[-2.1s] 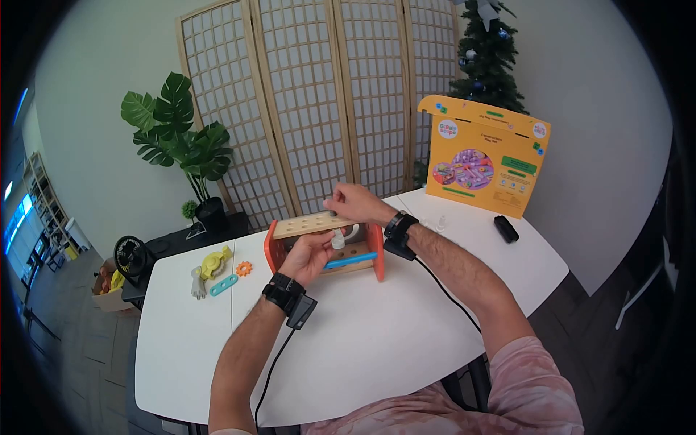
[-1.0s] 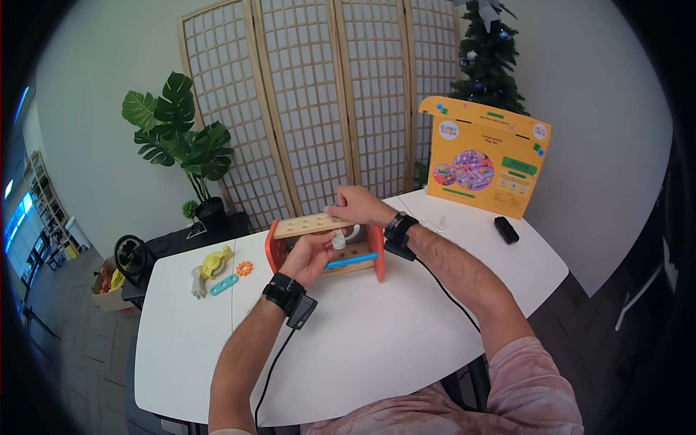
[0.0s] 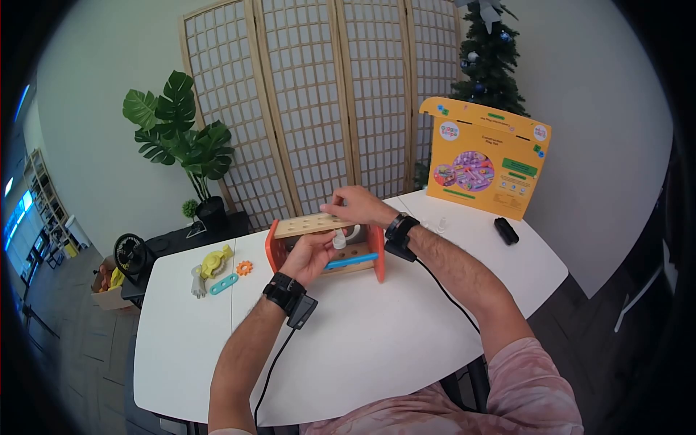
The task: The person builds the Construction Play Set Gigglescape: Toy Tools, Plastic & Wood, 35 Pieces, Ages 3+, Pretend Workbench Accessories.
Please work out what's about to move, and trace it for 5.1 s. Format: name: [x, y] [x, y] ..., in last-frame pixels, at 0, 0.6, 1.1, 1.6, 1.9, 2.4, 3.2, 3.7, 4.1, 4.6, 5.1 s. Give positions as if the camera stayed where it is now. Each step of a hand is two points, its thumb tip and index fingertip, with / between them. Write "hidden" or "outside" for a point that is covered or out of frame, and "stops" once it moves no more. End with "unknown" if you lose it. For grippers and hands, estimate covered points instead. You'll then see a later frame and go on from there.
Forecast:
right hand: [321, 204]/[339, 203] [330, 211]/[341, 206] stops

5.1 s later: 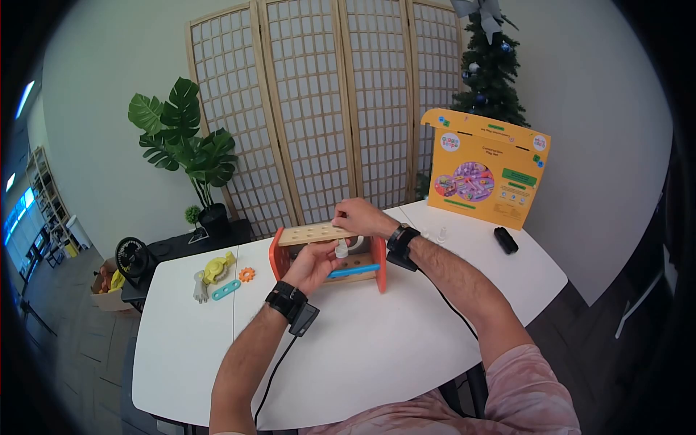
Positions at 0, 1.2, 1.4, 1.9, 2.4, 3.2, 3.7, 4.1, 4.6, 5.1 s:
gray toy screw: hidden [335, 224] [336, 221] [336, 220] [336, 221] [338, 226] [348, 255] [348, 266] stops
gray toy wrench: [341, 250] [344, 261] [352, 273] [299, 229] [264, 239] [254, 259] [259, 277] [259, 281] [259, 294] [337, 288]
left hand: [335, 239]/[340, 230] [342, 254]/[349, 242] [350, 262]/[359, 254] [312, 232]/[315, 231] [282, 236]/[276, 245] [286, 272]/[273, 250] [286, 285]/[276, 270] [283, 285]/[274, 279] [272, 277]/[282, 291] [345, 334]/[332, 285]
right hand: [333, 220]/[340, 218] [331, 217]/[338, 218] [328, 211]/[338, 213] [328, 204]/[339, 209] [351, 203]/[365, 201] [356, 220]/[368, 200] [366, 246]/[375, 212] [364, 257]/[374, 221] [332, 305]/[329, 292] [364, 295]/[358, 278]

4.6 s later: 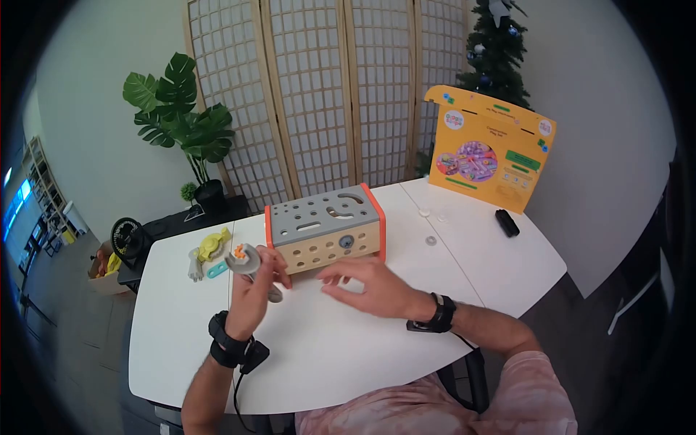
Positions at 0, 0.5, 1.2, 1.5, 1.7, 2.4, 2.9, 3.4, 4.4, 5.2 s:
gray toy wrench: [253, 271] [336, 265] [460, 218] hidden hidden hidden [464, 225] stops
white toy bolt: [442, 216] [442, 216] [442, 216] [443, 209] [443, 205] [416, 221] [402, 246] [393, 250] [320, 266] [315, 256]
orange toy gear: [239, 252] [239, 252] [239, 252] [239, 252] [239, 252] [239, 252] [244, 250] [243, 256] [314, 251] [313, 250]
left hand: [267, 253]/[278, 268] [345, 315]/[331, 262] [243, 260]/[233, 242] [232, 260]/[224, 244] [226, 258]/[218, 244] [207, 258]/[201, 247] [243, 255]/[234, 247] [241, 255]/[235, 247] [306, 256]/[298, 251] [313, 266]/[300, 223]
right hand: [331, 283]/[327, 269] [364, 273]/[358, 255] [456, 222]/[464, 212] [441, 214]/[446, 205] [441, 210]/[440, 205] [422, 224]/[421, 220] [404, 253]/[407, 246] [401, 264]/[394, 248] [328, 277]/[323, 271] [320, 255]/[325, 266]

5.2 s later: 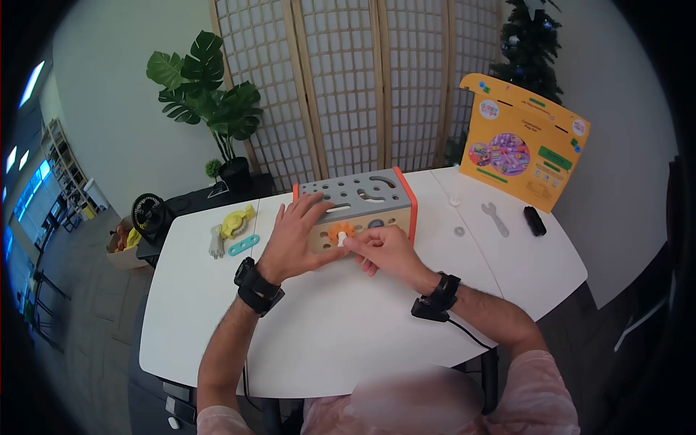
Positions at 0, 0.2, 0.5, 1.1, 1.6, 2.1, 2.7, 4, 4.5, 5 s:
white toy bolt: [455, 201] [455, 201] [455, 201] [455, 201] [455, 201] [455, 201] hidden [394, 188] stops
right hand: [348, 239]/[352, 250] [364, 226]/[373, 230] [387, 203]/[388, 187] [383, 211]/[385, 189] [371, 235]/[356, 227] [383, 239]/[384, 243] [446, 192]/[433, 185] [392, 187]/[390, 182] [394, 185]/[398, 183] [395, 186]/[402, 185]

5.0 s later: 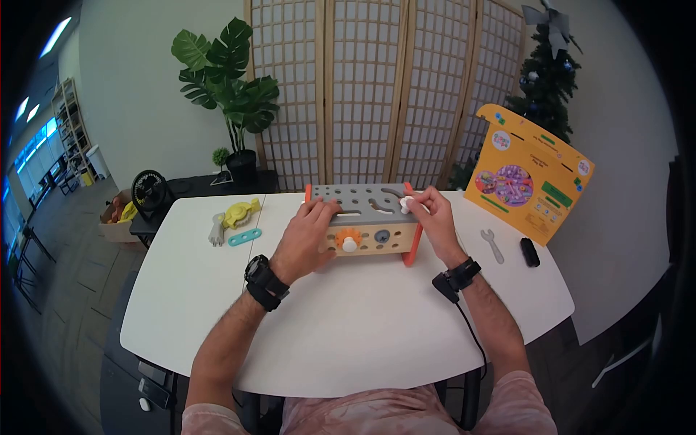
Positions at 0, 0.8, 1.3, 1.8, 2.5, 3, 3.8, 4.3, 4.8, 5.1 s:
yellow and gray toy saw: [235, 216] [235, 216] [235, 216] [235, 216] [235, 216] [235, 216] [235, 216] [235, 216] [235, 216] [232, 202]
right hand: [407, 201]/[413, 201] [406, 198]/[408, 199] [405, 198]/[411, 202] [419, 188]/[411, 200] [411, 202]/[404, 194] [405, 206]/[407, 196] [405, 208]/[407, 195] [393, 228]/[403, 190] [401, 233]/[406, 193] [402, 233]/[406, 195]

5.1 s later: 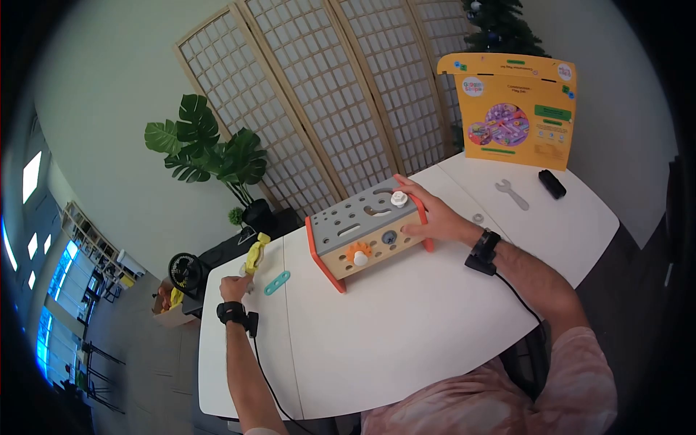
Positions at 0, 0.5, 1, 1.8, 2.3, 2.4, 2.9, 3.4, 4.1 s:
gray toy screw: [389, 237] [389, 237] [389, 237] [389, 237] [391, 217] stops
white toy bolt: [360, 258] [360, 258] [360, 258] [360, 258] [379, 242] [380, 241] stops
white toy bolt: [399, 199] [399, 199] [399, 199] [399, 199] [384, 181] stops
orange toy gear: [358, 252] [358, 252] [358, 252] [358, 252] [372, 242] stops
yellow and gray toy saw: [253, 257] [291, 197] [296, 201] [304, 203] [314, 203] stops
teal strip with holes: [277, 283] [277, 283] [277, 283] [277, 283] [277, 283] [277, 283] [277, 283] [279, 282] [311, 253]
left hand: [251, 274]/[242, 281] [305, 209]/[305, 198] [311, 208]/[308, 197] [316, 213]/[312, 204] [315, 216]/[307, 219] [314, 217]/[305, 220] [316, 226]/[309, 216] [275, 290]/[270, 279] [307, 266]/[302, 254]
right hand: [406, 227]/[395, 189] [406, 227]/[398, 187] [408, 227]/[399, 189] [406, 219]/[393, 177] [397, 205]/[387, 170] [394, 204]/[384, 169] [395, 199]/[389, 169] [431, 211]/[426, 193] [395, 243]/[399, 241]

